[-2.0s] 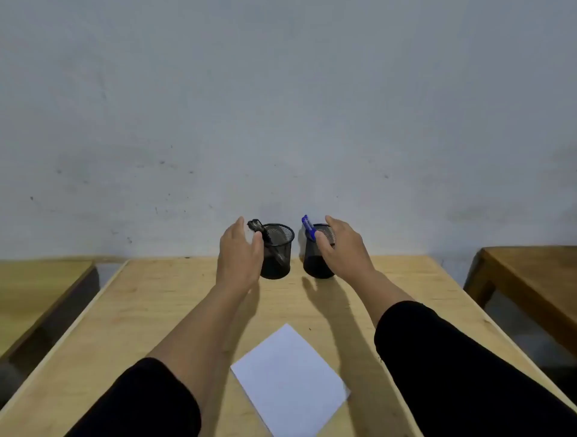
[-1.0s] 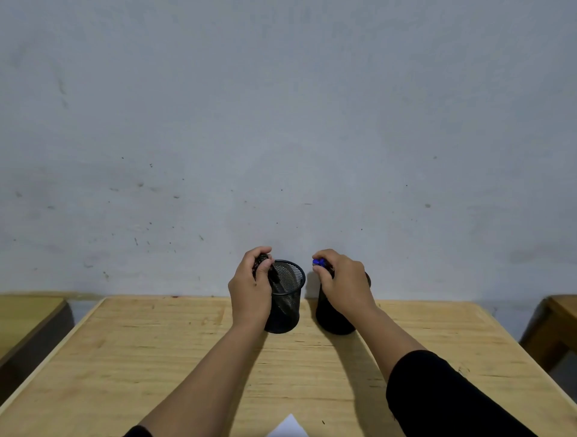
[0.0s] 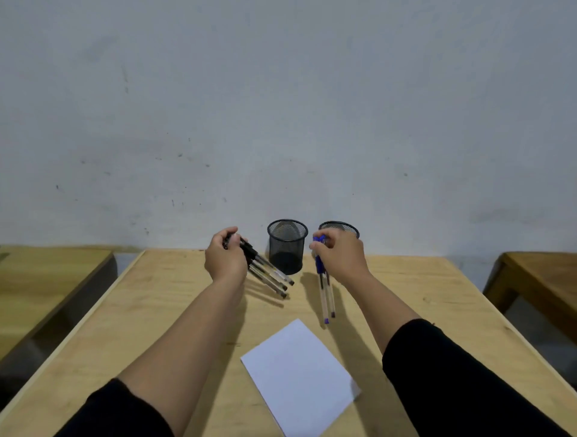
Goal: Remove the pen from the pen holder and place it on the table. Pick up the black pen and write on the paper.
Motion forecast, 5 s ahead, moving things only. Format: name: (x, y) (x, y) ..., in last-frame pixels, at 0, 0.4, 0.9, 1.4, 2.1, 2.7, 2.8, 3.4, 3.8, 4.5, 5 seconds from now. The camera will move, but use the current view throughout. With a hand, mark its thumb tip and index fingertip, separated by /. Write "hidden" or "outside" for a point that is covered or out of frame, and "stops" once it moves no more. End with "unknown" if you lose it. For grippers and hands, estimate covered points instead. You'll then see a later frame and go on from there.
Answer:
black pen: (266, 284) (266, 310) (264, 317) (259, 310) (267, 278) (298, 294) (318, 288) (322, 308) (311, 330) (287, 335) (285, 336)
black pen with white label: (265, 275) (269, 301) (270, 302) (266, 304) (260, 306) stops
black pen with white label: (267, 271) (273, 298) (273, 297) (266, 299) stops
black pen with white label: (269, 265) (275, 294) (281, 292) (273, 295) stops
pair of blue pens: (325, 281) (328, 314) (334, 315) stops
clear pen cap with black clip: hidden hidden hidden hidden hidden (250, 293) (226, 283) (248, 325) (243, 327) stops
left hand: (233, 235)/(237, 227) (240, 269)/(239, 270) (246, 275)/(242, 271) (229, 300)/(234, 290) (227, 282)/(234, 282) (250, 293)/(259, 289) (220, 289)/(228, 283) (241, 320)/(245, 306) (249, 367)/(254, 362) stops
right hand: (312, 241)/(311, 236) (313, 276)/(313, 270) (312, 279)/(316, 267) (257, 308)/(257, 302) (267, 275)/(267, 266) (272, 294)/(268, 291) (292, 287)/(288, 289) (296, 307)/(289, 303) (281, 336)/(276, 338) (266, 351)/(261, 361) (264, 353)/(260, 362)

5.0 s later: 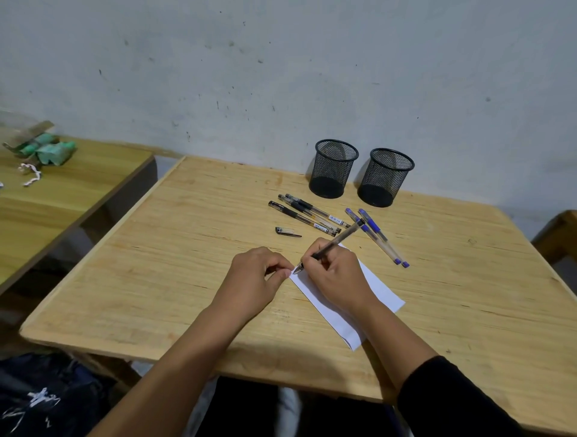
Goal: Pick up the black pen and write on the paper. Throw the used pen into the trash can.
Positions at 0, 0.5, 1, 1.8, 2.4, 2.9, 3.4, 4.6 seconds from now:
black pen: (329, 246) (332, 245) (334, 243) (369, 211) (361, 219) (318, 209) (374, 236) outside
clear pen cap with black clip: (288, 232) (288, 232) (288, 232) (301, 216) (313, 223) (285, 177) (363, 189) outside
left hand: (289, 269)/(295, 267) (288, 269)/(295, 267) (288, 269)/(294, 266) (302, 217)/(310, 212) (313, 220)/(326, 217) (281, 177)/(286, 164) (346, 186)/(349, 180) outside
right hand: (307, 258)/(302, 266) (308, 256)/(304, 264) (310, 253)/(305, 260) (344, 210)/(344, 213) (336, 213)/(338, 222) (324, 224)/(321, 204) (366, 220)/(366, 216) outside

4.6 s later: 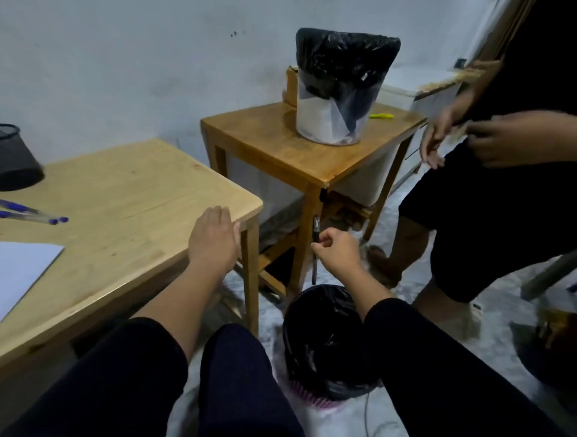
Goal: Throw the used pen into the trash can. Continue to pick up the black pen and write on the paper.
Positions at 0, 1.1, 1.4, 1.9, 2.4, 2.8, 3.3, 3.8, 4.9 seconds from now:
left hand: (238, 220)/(224, 207) (90, 135)/(72, 133) outside outside outside outside outside outside outside
right hand: (314, 242)/(317, 242) (164, 137)/(176, 135) (3, 132)/(26, 124) outside outside outside outside outside outside

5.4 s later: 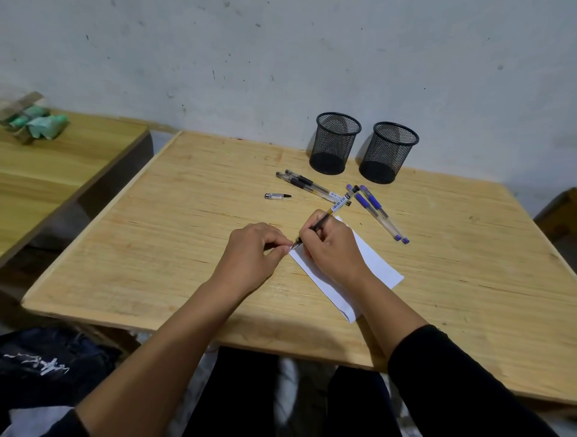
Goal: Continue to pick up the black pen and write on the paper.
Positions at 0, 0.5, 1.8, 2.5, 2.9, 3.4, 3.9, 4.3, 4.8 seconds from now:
black pen with white label: (325, 218) (327, 217) (368, 190) (359, 173) (350, 173) (311, 202) (354, 183) (315, 184) (261, 199)
clear pen cap with black clip: (278, 196) (278, 196) (283, 192) (308, 182) (301, 180) (287, 162) (347, 140) (292, 157) (260, 174)
left hand: (288, 245)/(292, 242) (288, 246)/(293, 241) (282, 192)/(283, 188) (303, 180)/(314, 178) (294, 178)/(307, 177) (287, 152)/(287, 141) (316, 155)/(322, 155) (265, 195)/(246, 180) (234, 199)/(219, 185)
right hand: (305, 231)/(301, 237) (305, 231)/(303, 237) (345, 185)/(342, 190) (333, 172)/(340, 176) (336, 174)/(339, 172) (314, 208)/(313, 201) (350, 177)/(348, 171) (309, 177)/(305, 173) (260, 190)/(259, 198)

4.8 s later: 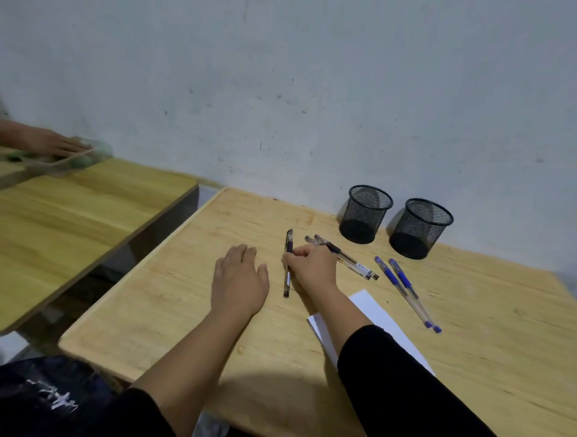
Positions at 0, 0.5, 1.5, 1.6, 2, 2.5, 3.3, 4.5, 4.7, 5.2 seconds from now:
black pen with white label: (339, 258) (339, 258) (339, 258) (343, 260) (404, 245) (470, 277) (406, 305) (360, 296) stops
clear pen cap with black clip: hidden hidden hidden hidden (358, 243) (342, 262) (331, 283) stops
left hand: (262, 260)/(251, 244) (263, 260)/(252, 243) (319, 243)/(324, 238) (321, 243)/(324, 240) (357, 241)/(367, 240) (342, 260)/(346, 259) (324, 322)/(318, 304) (321, 328)/(312, 309) stops
right hand: (288, 254)/(286, 262) (289, 256)/(289, 267) (350, 255)/(350, 256) (351, 258)/(350, 260) (383, 242)/(385, 239) (433, 263)/(434, 267) (366, 295)/(365, 296) (335, 304)/(333, 309) (337, 302)/(335, 308) (338, 300)/(336, 304)

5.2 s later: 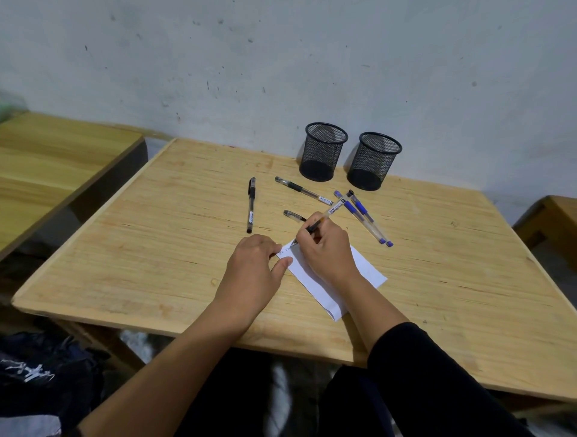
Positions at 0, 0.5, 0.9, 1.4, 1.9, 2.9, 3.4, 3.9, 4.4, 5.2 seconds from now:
black pen with white label: (324, 218) (369, 204) (369, 199) (357, 198) (296, 201) (255, 208) (261, 207) stops
black pen with white label: (304, 191) (304, 191) (304, 191) (304, 191) (304, 191) (304, 191) (304, 191) (310, 194) (332, 172) (382, 199)
clear pen cap with black clip: (294, 215) (299, 216) (312, 202) (311, 201) (274, 161) (258, 192) (262, 188) stops
left hand: (288, 253)/(279, 240) (295, 214)/(298, 207) (305, 199)/(314, 196) (302, 196)/(313, 195) (267, 155)/(270, 137) (222, 207)/(211, 190) (256, 184)/(252, 177) (283, 189)/(292, 187) (299, 167)/(305, 168) (301, 209)/(306, 208)
right hand: (302, 228)/(300, 232) (343, 200)/(335, 202) (347, 197)/(350, 200) (333, 195)/(337, 200) (297, 211)/(295, 215) (261, 208)/(264, 219) (294, 202)/(300, 201) (319, 193)/(319, 191) (335, 171)/(338, 170) (357, 189)/(350, 194)

